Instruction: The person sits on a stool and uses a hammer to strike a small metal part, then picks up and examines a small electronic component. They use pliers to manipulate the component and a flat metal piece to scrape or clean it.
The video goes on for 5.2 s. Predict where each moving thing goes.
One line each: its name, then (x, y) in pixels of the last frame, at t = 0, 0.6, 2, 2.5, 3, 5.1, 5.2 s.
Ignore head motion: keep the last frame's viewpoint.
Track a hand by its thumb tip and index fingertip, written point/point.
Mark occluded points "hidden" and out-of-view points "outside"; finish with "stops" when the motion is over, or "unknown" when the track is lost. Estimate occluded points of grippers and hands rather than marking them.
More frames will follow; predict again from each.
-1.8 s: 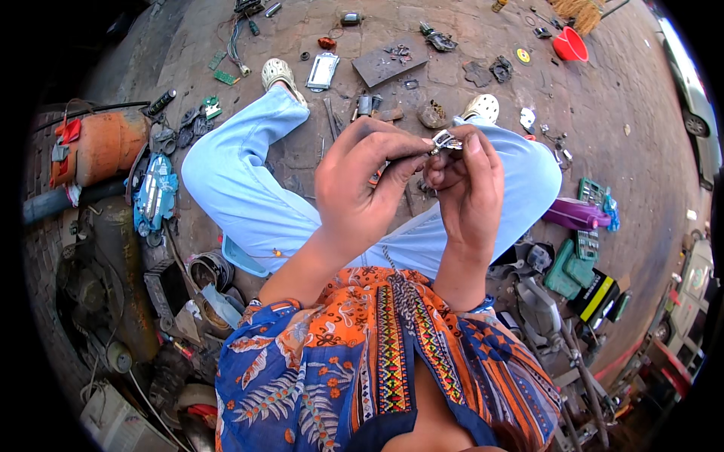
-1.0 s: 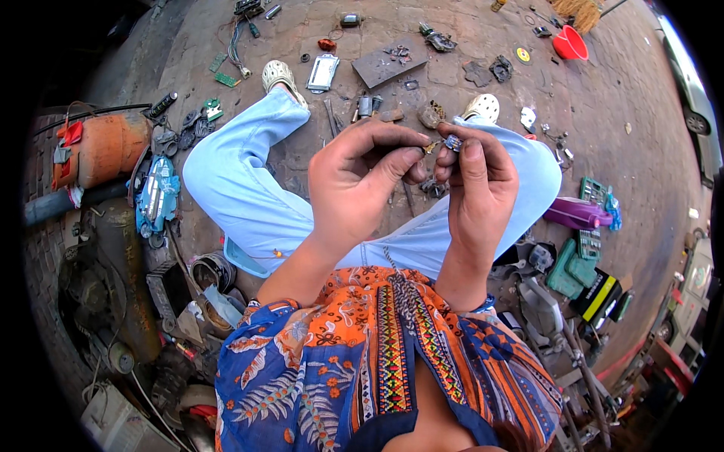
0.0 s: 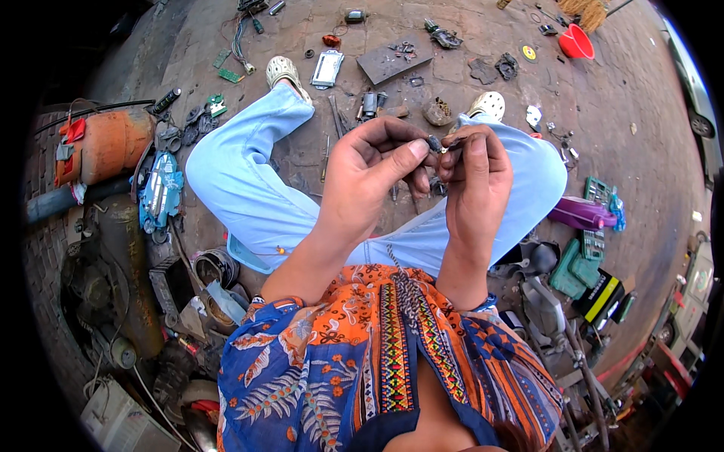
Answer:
small electronic component with coil and metal terminal: (440, 146) (439, 150) (413, 73) (401, 73) hidden (342, 97) (344, 103)
left hand: (419, 147)/(423, 141) (423, 151)/(421, 142) (352, 83)/(348, 70) (322, 86)/(327, 62) (335, 86)/(339, 62) (325, 78)/(327, 67) (329, 89)/(332, 78)
right hand: (472, 137)/(455, 141) (464, 137)/(455, 147) (408, 73)/(412, 73) (398, 71)/(401, 70) (389, 71)/(393, 69) (360, 73)/(339, 82) (362, 81)/(338, 87)

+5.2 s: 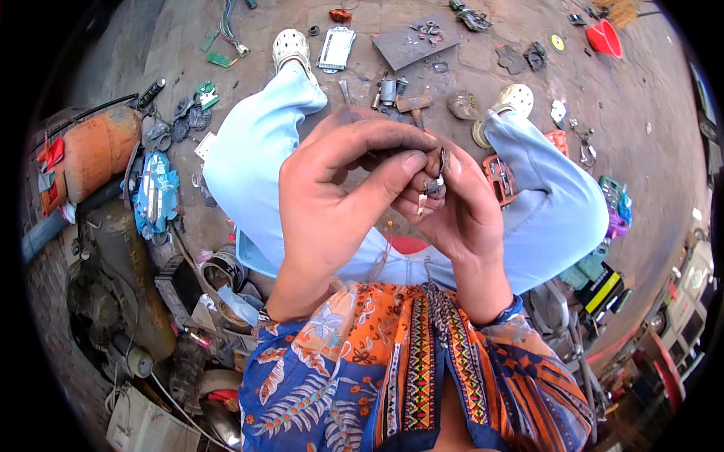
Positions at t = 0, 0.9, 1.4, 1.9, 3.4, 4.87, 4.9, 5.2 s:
small electronic component with coil and metal terminal: (433, 184) (461, 227) (458, 196) hidden (457, 51) (425, 81) (420, 82) (399, 151)
left hand: (413, 160)/(415, 140) (460, 201)/(461, 187) (464, 177)/(455, 165) (391, 102)/(394, 100) (385, 131)/(390, 117) (364, 149)/(367, 132) (365, 145)/(367, 129) (362, 142)/(359, 124)
right hand: (457, 152)/(419, 149) (485, 195)/(457, 205) (474, 173)/(458, 177) (451, 72)/(452, 78) (446, 52)/(452, 54) (437, 71)/(434, 74) (430, 75)/(424, 78) (415, 129)/(398, 137)

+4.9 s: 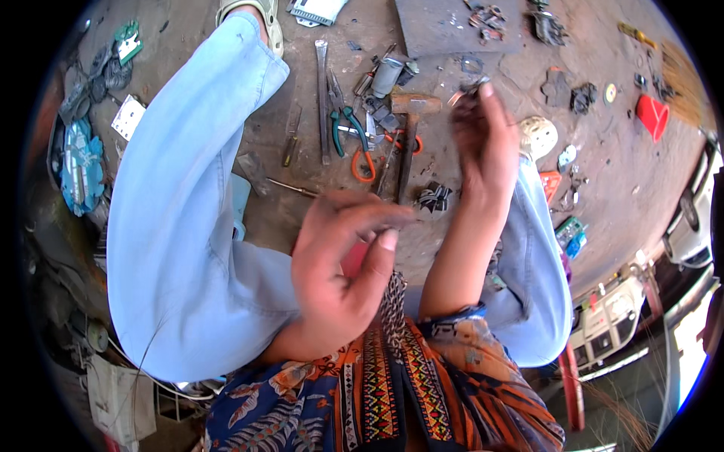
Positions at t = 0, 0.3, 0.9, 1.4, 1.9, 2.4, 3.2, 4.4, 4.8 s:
small electronic component with coil and metal terminal: (469, 90) (461, 330) (488, 423) (481, 427) (481, 426) (489, 422) (495, 416) (505, 398) (509, 409)
left hand: (386, 235)/(400, 215) (417, 323)/(429, 311) (500, 427)/(512, 415) (491, 429)/(494, 414) (497, 433)/(495, 418) (495, 427)/(504, 413) (504, 413)/(508, 404) (506, 404)/(505, 395) (512, 423)/(513, 410)
right hand: (490, 91)/(477, 87) (498, 313)/(470, 310) (515, 407)/(496, 402) (505, 417)/(481, 415) (504, 414)/(483, 407) (510, 414)/(487, 403) (512, 404)/(484, 408) (518, 393)/(493, 402) (511, 406)/(486, 404)

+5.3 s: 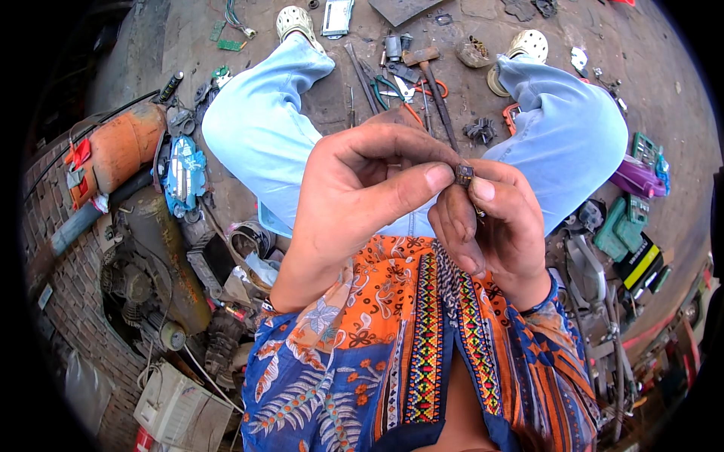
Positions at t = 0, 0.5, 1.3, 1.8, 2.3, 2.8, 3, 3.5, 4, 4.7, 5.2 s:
small electronic component with coil and metal terminal: (465, 177) (466, 173) (468, 178) (463, 180) (462, 176) (438, 142) (441, 125) (423, 114) (459, 109) (464, 160) (462, 177)
flat gray rectangular metal piece: hidden hidden hidden hidden hidden (308, 154) (308, 154) (327, 131) (347, 109) (358, 268) (380, 282)
left hand: (437, 180)/(447, 162) (444, 178)/(464, 159) (453, 177)/(461, 161) (448, 153)/(455, 167) (446, 149)/(450, 170) (421, 139)/(431, 133) (365, 122)/(367, 124) (317, 156)/(308, 163) (341, 99)/(332, 105) (404, 183)/(404, 132) (423, 199)/(417, 146)
right hand: (485, 180)/(464, 229) (473, 181)/(454, 213) (468, 188)/(465, 219) (465, 186)/(453, 212) (472, 180)/(448, 213) (447, 144)/(427, 156) (446, 121)/(430, 128) (426, 114)/(419, 114) (475, 105)/(451, 92) (470, 170)/(454, 135) (467, 188)/(479, 181)

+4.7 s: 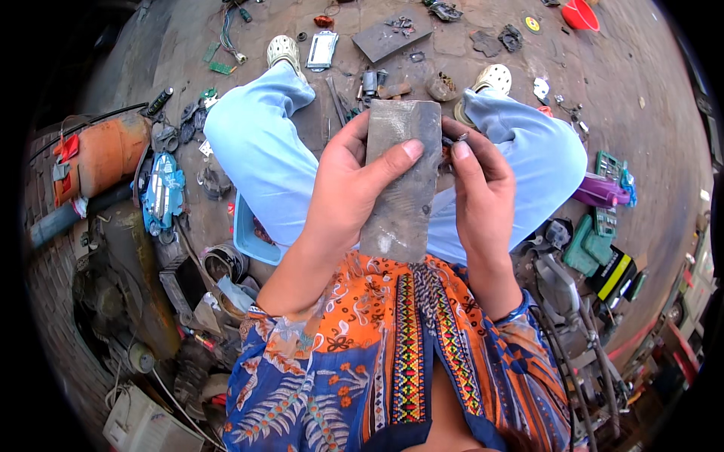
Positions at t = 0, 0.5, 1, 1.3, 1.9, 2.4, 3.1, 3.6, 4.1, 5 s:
small electronic component with coil and metal terminal: (456, 140) (456, 150) (459, 159) (428, 174) (429, 177) (442, 153) (446, 172) (448, 162) (458, 140) (457, 200)
flat gray rectangular metal piece: (400, 181) (419, 188) (420, 190) (412, 189) (414, 191) (409, 197) (407, 200) (407, 195) (398, 194) (414, 177)
left hand: (419, 144)/(412, 117) (435, 152)/(424, 125) (428, 153)/(424, 133) (420, 147)/(420, 137) (420, 146)/(422, 141) (418, 152)/(419, 142) (414, 152)/(420, 144) (413, 145)/(419, 138) (404, 143)/(411, 136) (420, 153)/(408, 130)
right hand: (462, 145)/(447, 123) (459, 161)/(470, 149) (455, 167)/(472, 158) (442, 174)/(450, 170) (455, 167)/(460, 156) (461, 161)/(463, 149) (459, 176)/(460, 166) (457, 179)/(455, 169) (465, 159)/(466, 144) (468, 170)/(446, 182)

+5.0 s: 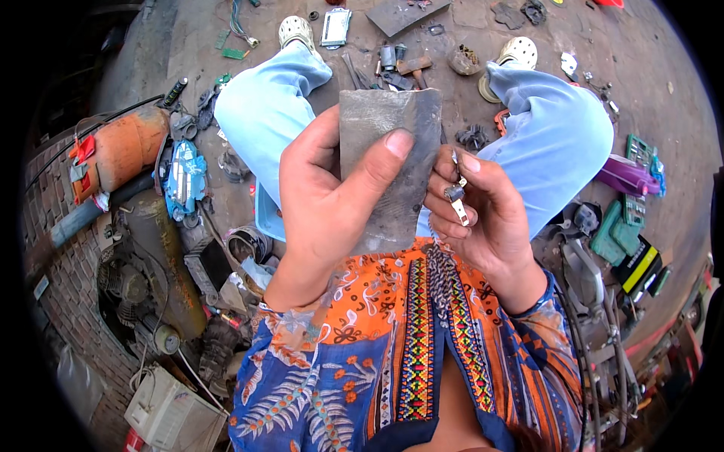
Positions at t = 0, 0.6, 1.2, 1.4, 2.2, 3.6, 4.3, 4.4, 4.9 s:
small electronic component with coil and metal terminal: (457, 190) (458, 204) (461, 217) (458, 219) (440, 197) (445, 180) (433, 183) (432, 182) (431, 162)
flat gray rectangular metal piece: (388, 169) (388, 175) (409, 175) (408, 178) (380, 151) (375, 94) stops
left hand: (403, 138)/(394, 112) (401, 150)/(392, 121) (411, 142)/(416, 128) (411, 143)/(416, 130) (388, 109)/(385, 95) (404, 187)/(408, 168) (414, 203)/(412, 175) (417, 199)/(412, 172) (415, 182)/(411, 162)
right hand: (470, 155)/(444, 169) (473, 164)/(441, 181) (474, 180)/(417, 181) (473, 187)/(427, 192) (458, 170)/(441, 170) (465, 175)/(443, 173) (459, 177)/(437, 177) (459, 183)/(438, 173) (448, 165)/(454, 149)

